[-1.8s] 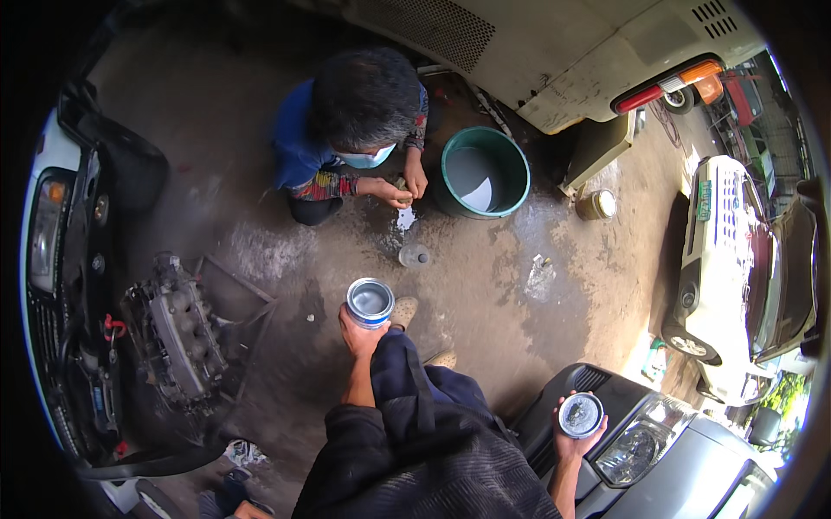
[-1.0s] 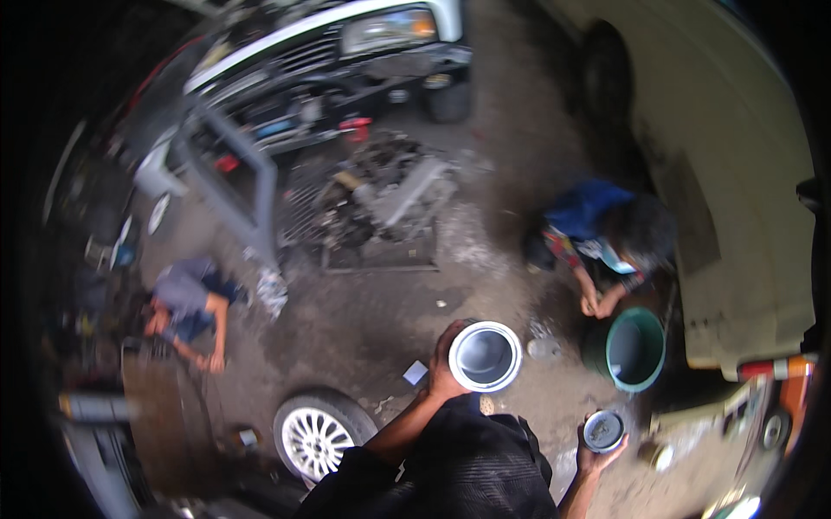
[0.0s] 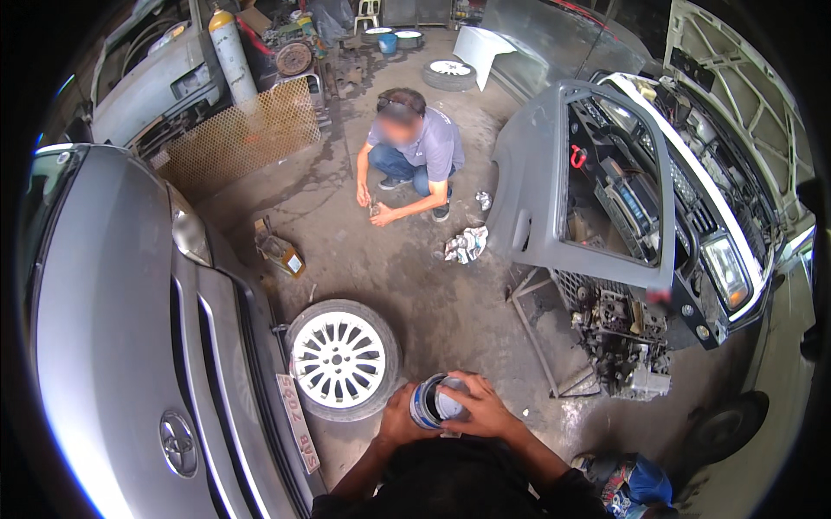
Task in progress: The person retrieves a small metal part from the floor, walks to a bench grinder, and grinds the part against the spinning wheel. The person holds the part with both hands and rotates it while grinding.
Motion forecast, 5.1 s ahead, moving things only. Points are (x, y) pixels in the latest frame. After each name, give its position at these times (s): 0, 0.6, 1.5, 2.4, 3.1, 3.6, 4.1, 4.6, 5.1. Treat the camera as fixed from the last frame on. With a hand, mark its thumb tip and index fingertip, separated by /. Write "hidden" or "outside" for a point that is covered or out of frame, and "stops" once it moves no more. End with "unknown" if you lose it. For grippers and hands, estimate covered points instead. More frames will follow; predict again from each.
small blue-labelled paint can: (430, 405) (444, 353) (498, 285) (600, 212) (600, 264) (597, 273) (605, 255) (605, 255) hidden
round metal can lid: (449, 398) (457, 337) (509, 279) (606, 203) (609, 259) (607, 269) (611, 253) (611, 253) hidden
left hand: (441, 430)/(418, 383) (458, 376)/(429, 337) (503, 309)/(491, 268) (422, 262)/(413, 250) (411, 318)/(398, 319) (451, 313)/(432, 313) (451, 272)/(444, 279) (375, 238)/(404, 224) (319, 88)/(311, 89)
right hand: (446, 426)/(441, 390) (454, 365)/(444, 334) (500, 294)/(508, 258) (590, 218)/(616, 212) (599, 262)/(621, 268) (597, 266)/(619, 275) (562, 212)/(559, 212) (388, 234)/(383, 227) (392, 219)/(397, 223)

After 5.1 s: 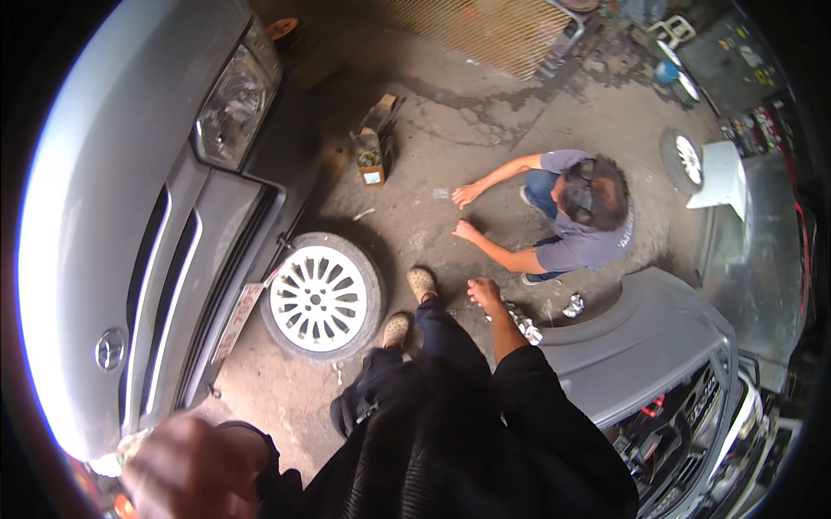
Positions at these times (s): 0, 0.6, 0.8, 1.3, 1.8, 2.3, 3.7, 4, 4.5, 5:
larger metal door hinge: hidden (462, 236) (462, 236) (462, 236) (462, 236) (459, 234) (294, 451) (295, 460) (321, 455) (317, 454)
smaller metal door hinge: hidden (467, 209) (467, 209) (467, 209) (467, 209) (452, 219) (305, 489) (307, 500) (335, 491) (340, 489)
thin metal wire: hidden hidden hidden hidden hidden hidden (276, 471) (275, 480) (292, 467) (305, 467)
left hand: outside (517, 207)/(548, 34) (433, 162)/(426, 114) (373, 177)/(364, 171) (398, 322)/(396, 321) (434, 362)/(432, 362) (268, 483)/(281, 480) (268, 485)/(280, 484) (287, 472)/(298, 475) (299, 476)/(310, 477)
right hand: (468, 281)/(468, 288) (464, 254)/(467, 262) (465, 238)/(467, 244) (463, 230)/(463, 233) (449, 235)/(450, 234) (452, 234)/(456, 232) (298, 476)/(293, 464) (286, 488)/(295, 482) (310, 470)/(322, 468) (317, 462)/(309, 471)

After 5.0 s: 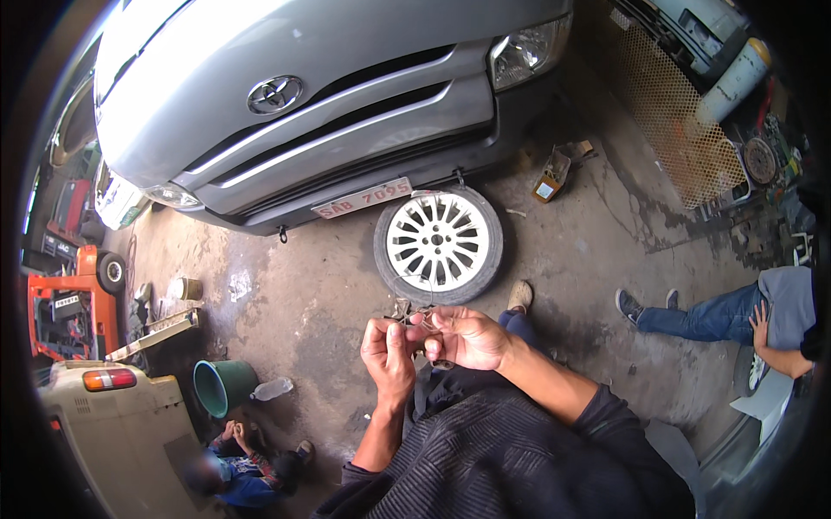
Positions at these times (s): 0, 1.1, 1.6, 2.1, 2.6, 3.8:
larger metal door hinge: (410, 324) (408, 322) (429, 315) (433, 312) (435, 324) (437, 314)
smaller metal door hinge: (438, 359) (419, 349) hidden hidden hidden hidden
thin metal wire: (415, 315) (416, 313) (437, 301) (434, 287) (433, 295) (427, 295)
left hand: (392, 323)/(398, 333) (403, 320)/(400, 332) (428, 300)/(420, 311) (423, 291)/(419, 304) (433, 303)/(429, 313) (426, 298)/(419, 304)
right hand: (442, 317)/(422, 320) (427, 326)/(446, 331) (442, 309)/(457, 309) (445, 298)/(448, 286) (445, 311)/(450, 304) (436, 284)/(436, 288)

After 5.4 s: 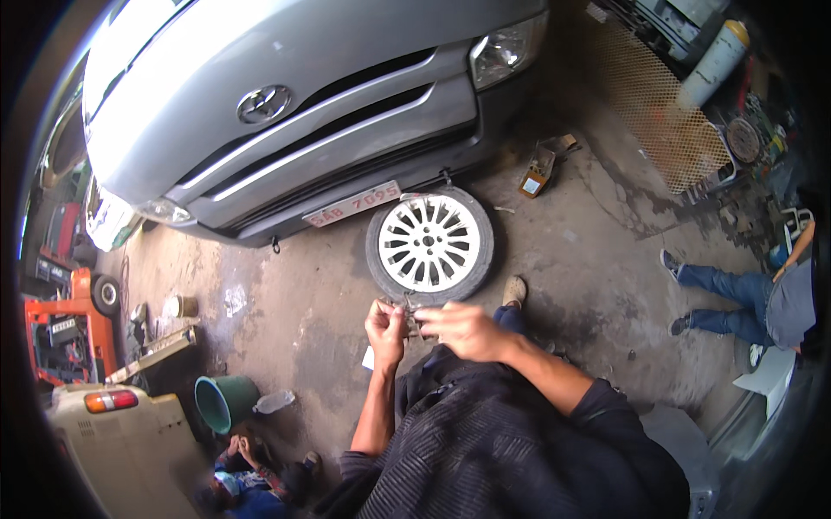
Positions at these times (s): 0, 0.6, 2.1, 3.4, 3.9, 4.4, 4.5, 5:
larger metal door hinge: (412, 320) (395, 321) (433, 326) (407, 322) (429, 334) (439, 354) (430, 353) (369, 315)
smaller metal door hinge: hidden (413, 334) (448, 310) (417, 307) (436, 317) (440, 334) (437, 332) (351, 307)
thin metal wire: (409, 305) (404, 313) (383, 316) (360, 295) (387, 327) (379, 329) (380, 326) (405, 346)
left hand: (402, 306)/(397, 315) (409, 359)/(383, 361) (329, 278)/(329, 283) (331, 252)/(335, 268) (346, 301)/(345, 326) (327, 282)/(325, 287) (333, 276)/(330, 279) (337, 297)/(333, 303)
right hand: (441, 327)/(427, 313) (421, 284)/(430, 299) (453, 354)/(438, 350) (424, 334)/(423, 339) (442, 344)/(450, 354) (456, 366)/(467, 369) (450, 373)/(463, 376) (444, 382)/(460, 379)

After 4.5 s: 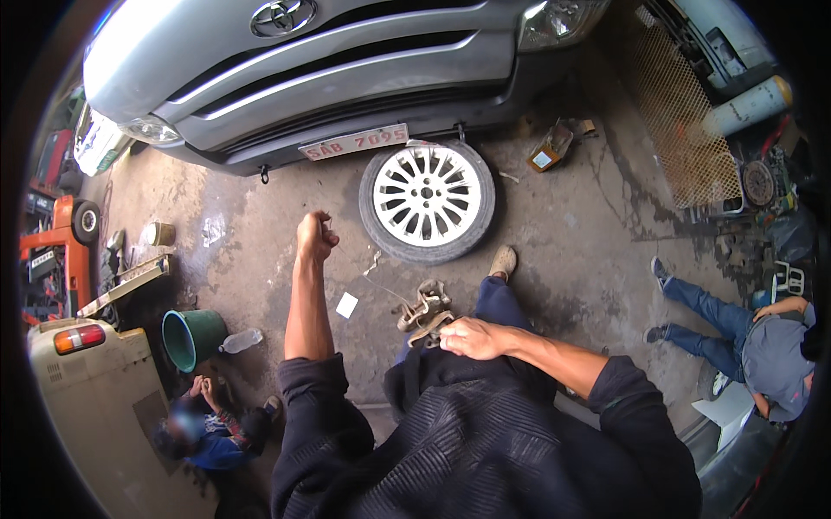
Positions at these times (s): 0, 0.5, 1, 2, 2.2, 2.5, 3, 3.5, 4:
larger metal door hinge: (426, 318) (358, 263) (322, 264) (347, 277) (364, 252) (457, 269) (480, 288) (475, 277) (462, 281)
smaller metal door hinge: (432, 295) (339, 251) (308, 267) (401, 270) (421, 293) (460, 265) (490, 288) (489, 284) (485, 274)
thin metal wire: (371, 279) (397, 305) (378, 278) (372, 286) (400, 287) (445, 267) (495, 299) (510, 269) hidden
left hand: (326, 214)/(321, 218) (326, 238)/(321, 244) (279, 247)/(274, 260) (306, 234)/(311, 276) (370, 225)/(370, 262) (483, 209)/(479, 272) (525, 287)/(521, 307) (514, 271)/(504, 284) (505, 287)/(494, 297)
right hand: (444, 343)/(456, 348) (440, 354)/(456, 352) (454, 300)/(460, 298) (442, 270)/(451, 283) (438, 298)/(441, 308) (470, 282)/(468, 291) (490, 302)/(495, 290) (483, 284)/(483, 287) (464, 297)/(475, 286)

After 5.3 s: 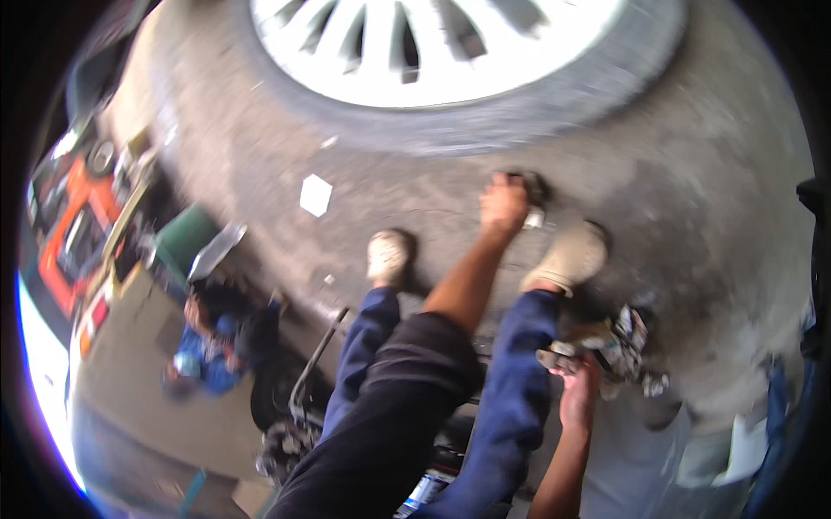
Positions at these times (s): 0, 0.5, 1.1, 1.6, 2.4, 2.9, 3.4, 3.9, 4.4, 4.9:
larger metal door hinge: (527, 197) (272, 440) (96, 415) hidden (57, 262) (63, 226) (69, 205) (71, 180) (74, 164) hidden
smaller metal door hinge: (564, 359) (545, 508) hidden (39, 265) (69, 121) (70, 139) (78, 161) (69, 164) (68, 139) hidden
left hand: (523, 195)/(516, 185) (302, 401)/(313, 369) (90, 372)/(85, 383) (51, 332)/(43, 329) (65, 250)/(60, 245) (71, 203)/(69, 198) (76, 200)/(74, 197) (88, 185)/(88, 180) (78, 165)/(79, 162) (77, 137)/(78, 134)
right hand: (574, 360)/(565, 348) (572, 511)/(574, 478) unknown

